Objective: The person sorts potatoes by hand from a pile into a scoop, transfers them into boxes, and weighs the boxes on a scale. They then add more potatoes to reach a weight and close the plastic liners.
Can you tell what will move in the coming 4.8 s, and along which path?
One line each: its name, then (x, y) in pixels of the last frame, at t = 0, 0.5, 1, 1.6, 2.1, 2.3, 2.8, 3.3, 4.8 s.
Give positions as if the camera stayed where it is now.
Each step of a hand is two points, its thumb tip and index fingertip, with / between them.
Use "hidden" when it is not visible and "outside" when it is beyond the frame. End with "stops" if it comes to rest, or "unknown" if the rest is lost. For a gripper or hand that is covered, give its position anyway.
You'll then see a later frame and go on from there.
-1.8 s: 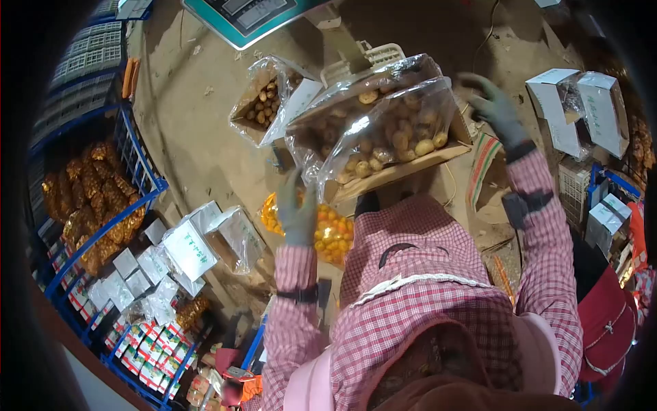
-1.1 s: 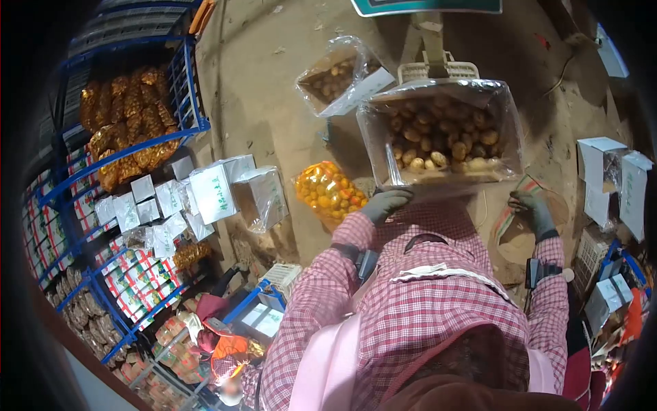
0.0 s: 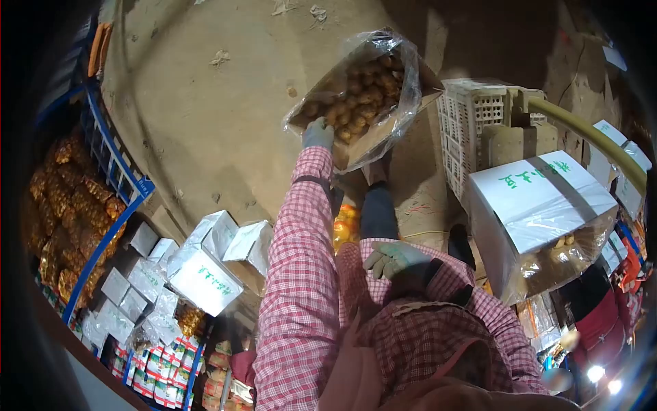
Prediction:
pair of potatoes: hidden hidden hidden (416, 162) (583, 296) hidden hidden hidden hidden
left hand: (330, 126)/(324, 119) (339, 122)/(331, 121) (370, 115)/(367, 113) (407, 133)/(428, 121) (549, 240)/(552, 211) (370, 145)/(368, 139) (384, 103)/(378, 99) (387, 94)/(378, 92) (360, 102)/(361, 101)
right hand: (376, 249)/(367, 264) (372, 248)/(369, 249) (384, 243)/(381, 245) (395, 266)/(393, 266) (421, 287)/(415, 285) (410, 282)/(405, 281) (390, 266)/(387, 267) (391, 265)/(382, 264) (391, 254)/(392, 255)

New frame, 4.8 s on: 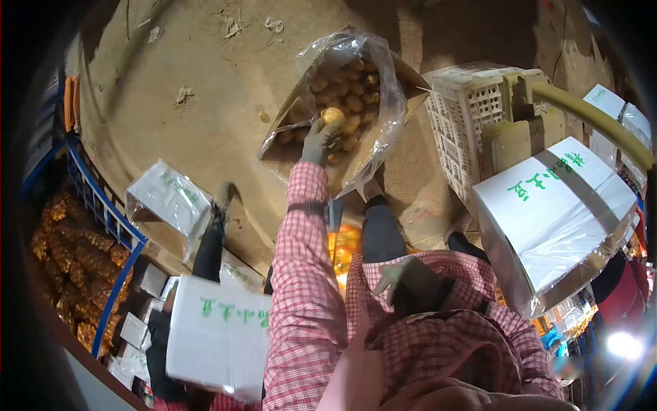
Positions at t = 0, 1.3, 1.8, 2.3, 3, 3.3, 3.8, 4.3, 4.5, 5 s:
crumpled clear plastic liner: hidden (322, 271) (322, 271) (322, 271) (322, 271) (322, 271) (311, 225) (321, 224) stops
left hand: (334, 122)/(337, 118) (537, 381)/(536, 364) (536, 390)/(536, 376) (522, 389)/(521, 375) (449, 307)/(446, 295) (378, 256)/(375, 245) (337, 227)/(331, 225) (369, 239)/(367, 236) (382, 285)/(382, 282) (343, 192)/(328, 198)
right hand: (391, 300)/(394, 298) (531, 380)/(519, 379) (557, 371)/(548, 375) (552, 371)/(543, 373) (609, 291)/(601, 279) (595, 313)/(583, 302) (569, 299)/(545, 298) (569, 282)/(548, 289) (573, 283)/(551, 289) (588, 270)/(567, 270)

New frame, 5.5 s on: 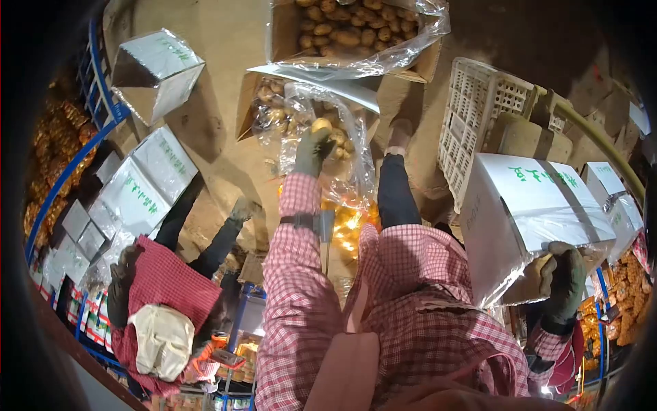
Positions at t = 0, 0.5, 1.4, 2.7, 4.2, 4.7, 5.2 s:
clear plastic box liner: (544, 255) (544, 255) (544, 255) (544, 255) (544, 255) (544, 255) (560, 269)
pair of yellow potatoes: (321, 127) (404, 292) hidden hidden hidden hidden hidden
oval yellow potato: hidden hidden hidden hidden (533, 319) (534, 221) hidden
left hand: (323, 128)/(327, 124) (359, 306)/(415, 275) (523, 335)/(526, 311) (527, 272)/(525, 261) (534, 325)/(541, 308) (524, 261)/(510, 205) (563, 255)/(559, 237)
right hand: (578, 252)/(556, 249) (580, 317)/(558, 306) (561, 358)/(553, 354) (549, 348)/(543, 340) (550, 350)/(541, 342) (554, 345)/(548, 337) (577, 283)/(577, 278)

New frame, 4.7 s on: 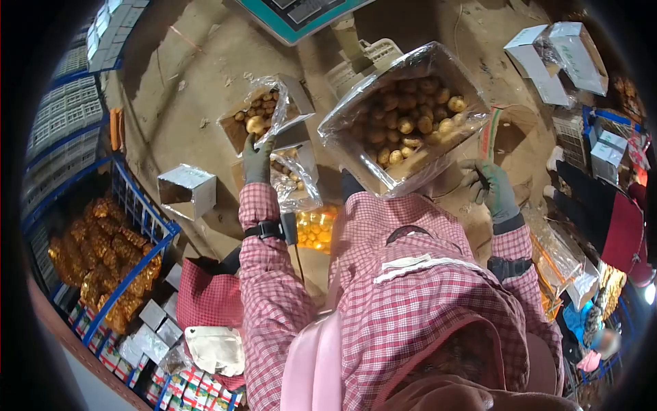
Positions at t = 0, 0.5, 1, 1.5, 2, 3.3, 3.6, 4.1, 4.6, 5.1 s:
white cardboard box of potatoes: (404, 121) (404, 121) (404, 121) (404, 121) (404, 121) (430, 114) (454, 114) (498, 30) outside outside
clear plastic box liner: (404, 121) (407, 116) (428, 128) (411, 117) (402, 131) (537, 85) stops
left hand: (274, 135)/(260, 130) (334, 109)/(333, 107) (394, 179)/(374, 179) (341, 116)/(328, 109) (387, 177)/(386, 164) (398, 170)/(382, 185) (414, 179)/(404, 190) (485, 59)/(474, 71) outside outside
right hand: (482, 160)/(466, 162) (488, 110)/(486, 108) (487, 102)/(479, 98) (491, 101)/(484, 97) (445, 138)/(440, 129) (480, 76)/(480, 75) (503, 73)/(501, 69) (524, 8)/(525, 10) outside/(554, 4) unknown

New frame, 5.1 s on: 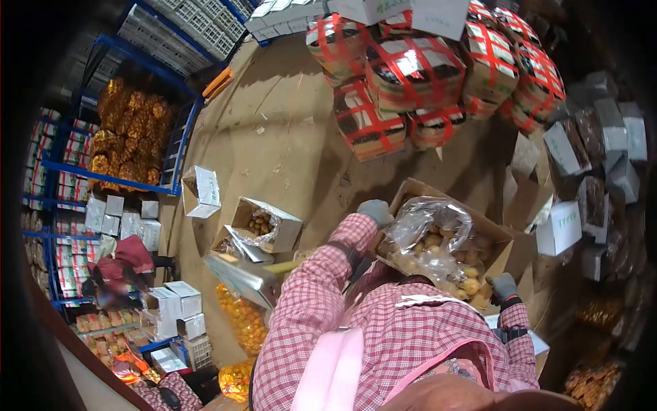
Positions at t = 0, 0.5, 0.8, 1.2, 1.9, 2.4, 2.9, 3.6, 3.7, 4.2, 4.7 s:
white cardboard box of potatoes: (443, 245) (362, 142) (300, 112) (258, 97) (254, 36) (286, 10) (318, 1) outside outside outside outside
left hand: (390, 219)/(383, 214) (298, 144)/(293, 149) (245, 137)/(242, 145) (217, 122)/(216, 125) (222, 47)/(218, 50) (265, 2)/(266, 4) outside outside outside outside outside
right hand: (488, 277)/(491, 288) (421, 136)/(434, 142) (347, 86)/(358, 90) (291, 72)/(302, 75) (278, 24)/(286, 28) (293, 8)/(298, 14) (311, 3)/(311, 7) outside/(324, 1) outside/(329, 1) outside outside

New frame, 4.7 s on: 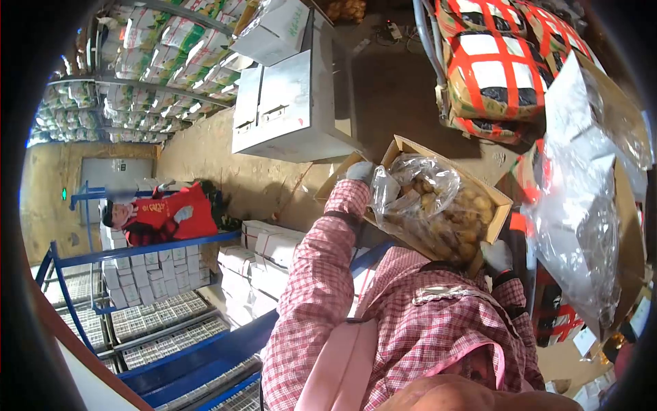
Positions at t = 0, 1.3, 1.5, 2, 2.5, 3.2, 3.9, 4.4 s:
white cardboard box of potatoes: (439, 203) (362, 101) (325, 68) (288, 57) (273, 63) (216, 100) (216, 100) hidden
left hand: (372, 171)/(369, 171) (314, 112)/(314, 115) (279, 84)/(281, 85) (228, 76)/(227, 75) (220, 83)/(213, 81) (309, 164)/(317, 169) (428, 253)/(429, 248) (448, 311)/(448, 311)
right hand: (482, 243)/(486, 245) (415, 103)/(425, 111) (391, 63)/(401, 68) (318, 30)/(334, 33) (290, 34)/(304, 34) (260, 77)/(267, 83) (327, 200)/(337, 195) (366, 311)/(374, 307)

